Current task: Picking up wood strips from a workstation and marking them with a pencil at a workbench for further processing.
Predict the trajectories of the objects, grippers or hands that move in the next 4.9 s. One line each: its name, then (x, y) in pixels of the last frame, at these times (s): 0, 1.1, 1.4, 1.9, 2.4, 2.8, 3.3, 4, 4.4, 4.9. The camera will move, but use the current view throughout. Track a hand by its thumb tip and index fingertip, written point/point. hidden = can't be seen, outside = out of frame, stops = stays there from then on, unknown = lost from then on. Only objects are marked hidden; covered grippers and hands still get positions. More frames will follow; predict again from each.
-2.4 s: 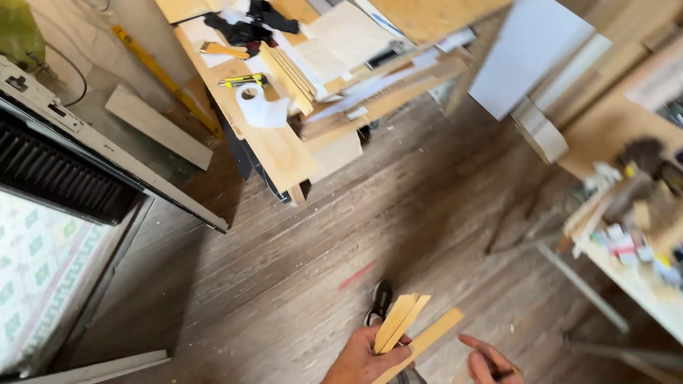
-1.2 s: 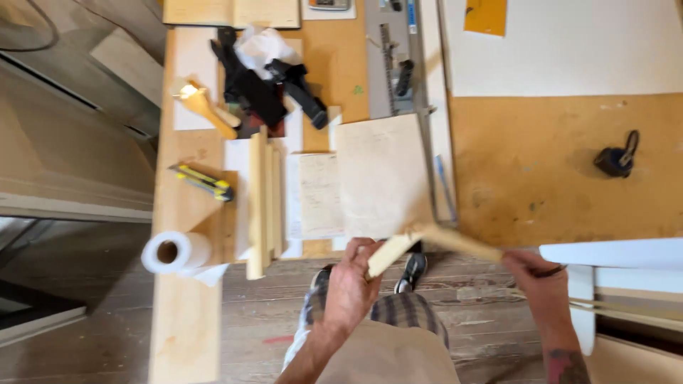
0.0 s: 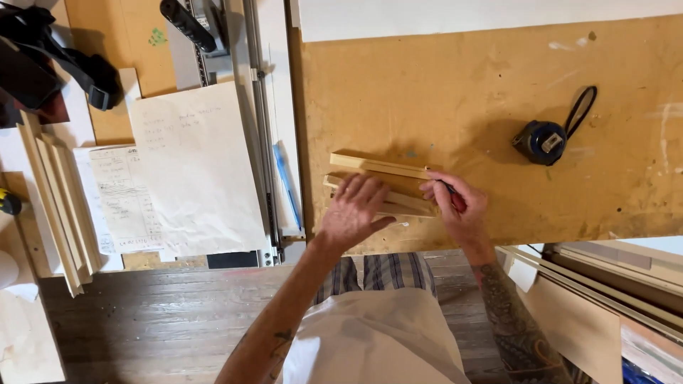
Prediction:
light wood strip: (391, 196) (372, 189) (373, 186) (375, 183) (381, 178) (392, 185) (354, 142) (387, 122) stops
light wood strip: (391, 205) (366, 205) (371, 200) (363, 196) (371, 195) (385, 196) (385, 196) (388, 195) (389, 194) (386, 177)
red and blue pencil: (451, 194) (411, 203) (405, 200) (415, 188) (437, 180) (478, 203) (401, 148) (414, 135) (442, 142) (425, 219)
left hand: (392, 220)/(388, 191) (356, 215)/(364, 204) (351, 222)/(368, 196) (364, 203)/(356, 174) (348, 187)/(353, 173) (359, 185)/(360, 188) (383, 187)/(384, 178) (353, 197)/(355, 198) (354, 196)/(357, 194) (358, 222)/(354, 217)
right hand: (436, 183)/(428, 173) (388, 208)/(387, 194) (381, 209)/(383, 193) (392, 176)/(393, 167) (420, 166)/(416, 161) (475, 183)/(459, 184) (375, 150)/(382, 139) (404, 135)/(401, 127) (409, 144)/(418, 141) (407, 217)/(415, 217)

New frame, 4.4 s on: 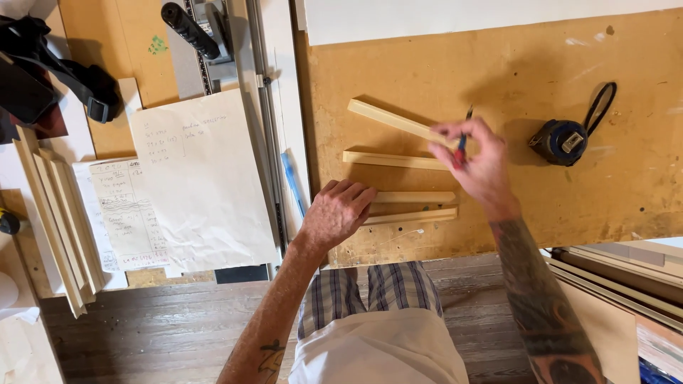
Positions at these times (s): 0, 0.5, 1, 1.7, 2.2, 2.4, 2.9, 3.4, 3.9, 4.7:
light wood strip: (403, 197) (398, 179) stops
light wood strip: (404, 218) (397, 217) (402, 219) (393, 204) (391, 196) stops
red and blue pencil: (462, 143) (444, 223) (443, 238) (441, 219) (438, 145) (428, 140) (424, 137) (422, 138) (447, 148) (416, 176)
left hand: (368, 200)/(371, 199) (373, 228)/(369, 223) (386, 230)/(389, 217) (400, 237)/(393, 232) (372, 122)/(374, 106) (369, 130)/(368, 113) (368, 128)/(371, 116) (368, 128)/(369, 117) (368, 130)/(369, 114) (392, 195)/(382, 163)
right hand: (427, 145)/(437, 142) (425, 222)/(434, 221) (427, 226)/(434, 237) (422, 217)/(428, 221) (417, 137)/(418, 131) (406, 136)/(411, 131) (403, 128)/(407, 124) (401, 128)/(404, 125) (419, 139)/(422, 135) (399, 163)/(403, 162)

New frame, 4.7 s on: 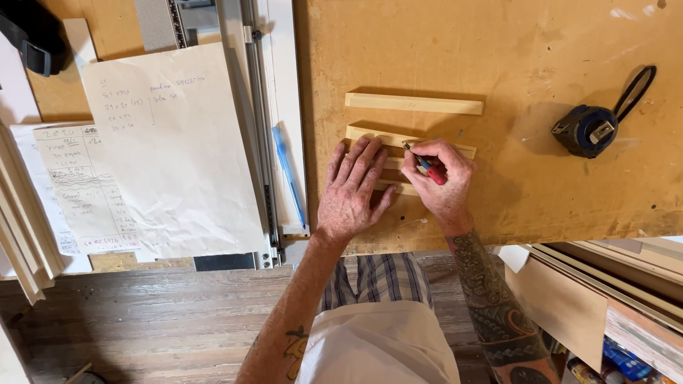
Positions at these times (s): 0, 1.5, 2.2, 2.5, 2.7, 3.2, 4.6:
light wood strip: (395, 163) (400, 164) (403, 164) (403, 163) (403, 162) (405, 165) (410, 165)
red and blue pencil: (427, 166) (424, 188) (426, 191) (428, 191) (427, 189) (431, 200) (424, 210)
left hand: (398, 186)/(389, 149) (390, 185)/(389, 173) (387, 183)/(391, 171) (388, 182)/(391, 172) (388, 182)/(391, 171) (386, 182)/(390, 172) (388, 182)/(387, 176)
right hand: (408, 150)/(414, 149) (404, 174)/(411, 175) (408, 175)/(412, 178) (409, 175)/(414, 178) (407, 174)/(413, 176) (416, 181)/(421, 185) (404, 195)/(410, 198)

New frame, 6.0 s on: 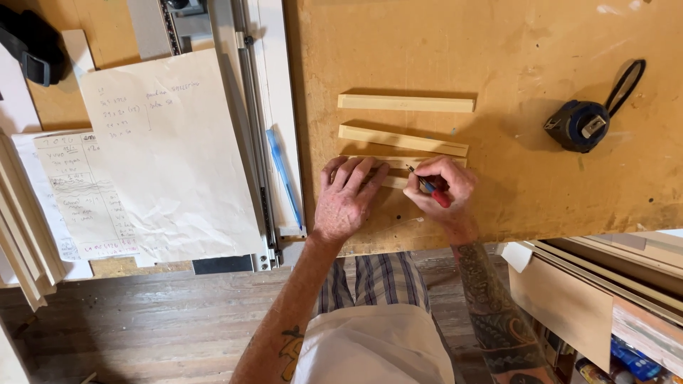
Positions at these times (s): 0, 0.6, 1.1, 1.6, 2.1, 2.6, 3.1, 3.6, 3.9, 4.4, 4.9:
light wood strip: (403, 141) (403, 141) (403, 141) (401, 140) (402, 139) (400, 139) (401, 138) (400, 138) (396, 143) (375, 137) (360, 141)
light wood strip: (406, 102) (406, 102) (406, 102) (406, 102) (406, 102) (406, 102) (406, 102) (406, 102) (396, 107) (382, 125) (369, 130)
light wood strip: (401, 162) (400, 161) (403, 164) (398, 159) (398, 159) (398, 159) (398, 159) (398, 159) (393, 161) (360, 151) (344, 150)
light wood strip: (394, 182) (394, 182) (394, 182) (394, 182) (394, 182) (394, 182) (394, 182) (394, 182) (394, 172) (351, 155) (328, 146)
red and blue pencil: (430, 188) (427, 187) (444, 182) (424, 164) (428, 165) (437, 122) (434, 121) (464, 112) (432, 140) (399, 206) (382, 217)
left hand: (379, 183)/(387, 169) (380, 183)/(388, 167) (379, 185)/(387, 166) (399, 191)/(385, 145) (399, 190)/(386, 146) (399, 188)/(387, 145) (397, 187)/(386, 144) (387, 192)/(386, 145) (373, 179)/(380, 148) (396, 192)/(366, 165) (370, 222)/(357, 170)
right hand: (411, 173)/(416, 176) (406, 172)/(412, 177) (424, 163)/(428, 167) (402, 152)/(410, 150) (410, 153)/(414, 154) (419, 116)/(425, 114) (417, 117)/(423, 113) (447, 108)/(449, 102) (422, 124)/(421, 115) (397, 190)/(399, 156) (376, 207)/(383, 176)

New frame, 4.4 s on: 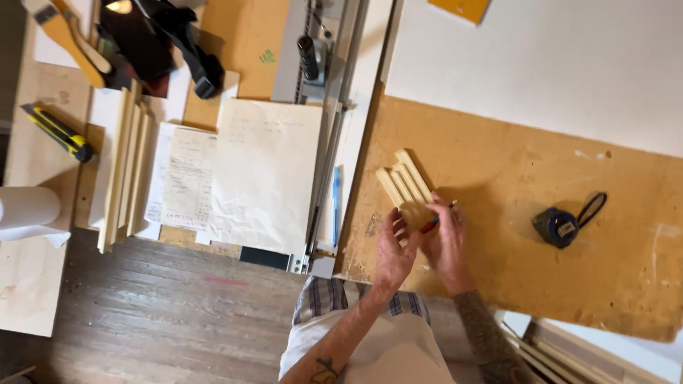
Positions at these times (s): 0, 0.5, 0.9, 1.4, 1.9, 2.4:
light wood strip: (414, 188) (403, 187) (400, 182) (390, 193) (376, 205) (376, 205)
light wood strip: (419, 181) (410, 182) (409, 182) (398, 194) (384, 206) (384, 206)
light wood strip: (404, 192) (393, 189) (391, 182) (381, 193) (368, 204) (368, 204)
light wood strip: (395, 194) (382, 184) (380, 180) (368, 193) (348, 210) (348, 210)
red and blue pencil: (435, 220) (420, 227) (408, 235) (422, 270) (417, 238) outside
left hand: (417, 232)/(399, 208) (390, 252)/(393, 208) (380, 236)/(388, 215) (381, 245)/(380, 209) (320, 282)/(320, 270) outside
right hand: (418, 232)/(426, 206) (399, 240)/(411, 218) (392, 241)/(404, 224) (430, 232)/(434, 220) (438, 218)/(444, 197) unknown

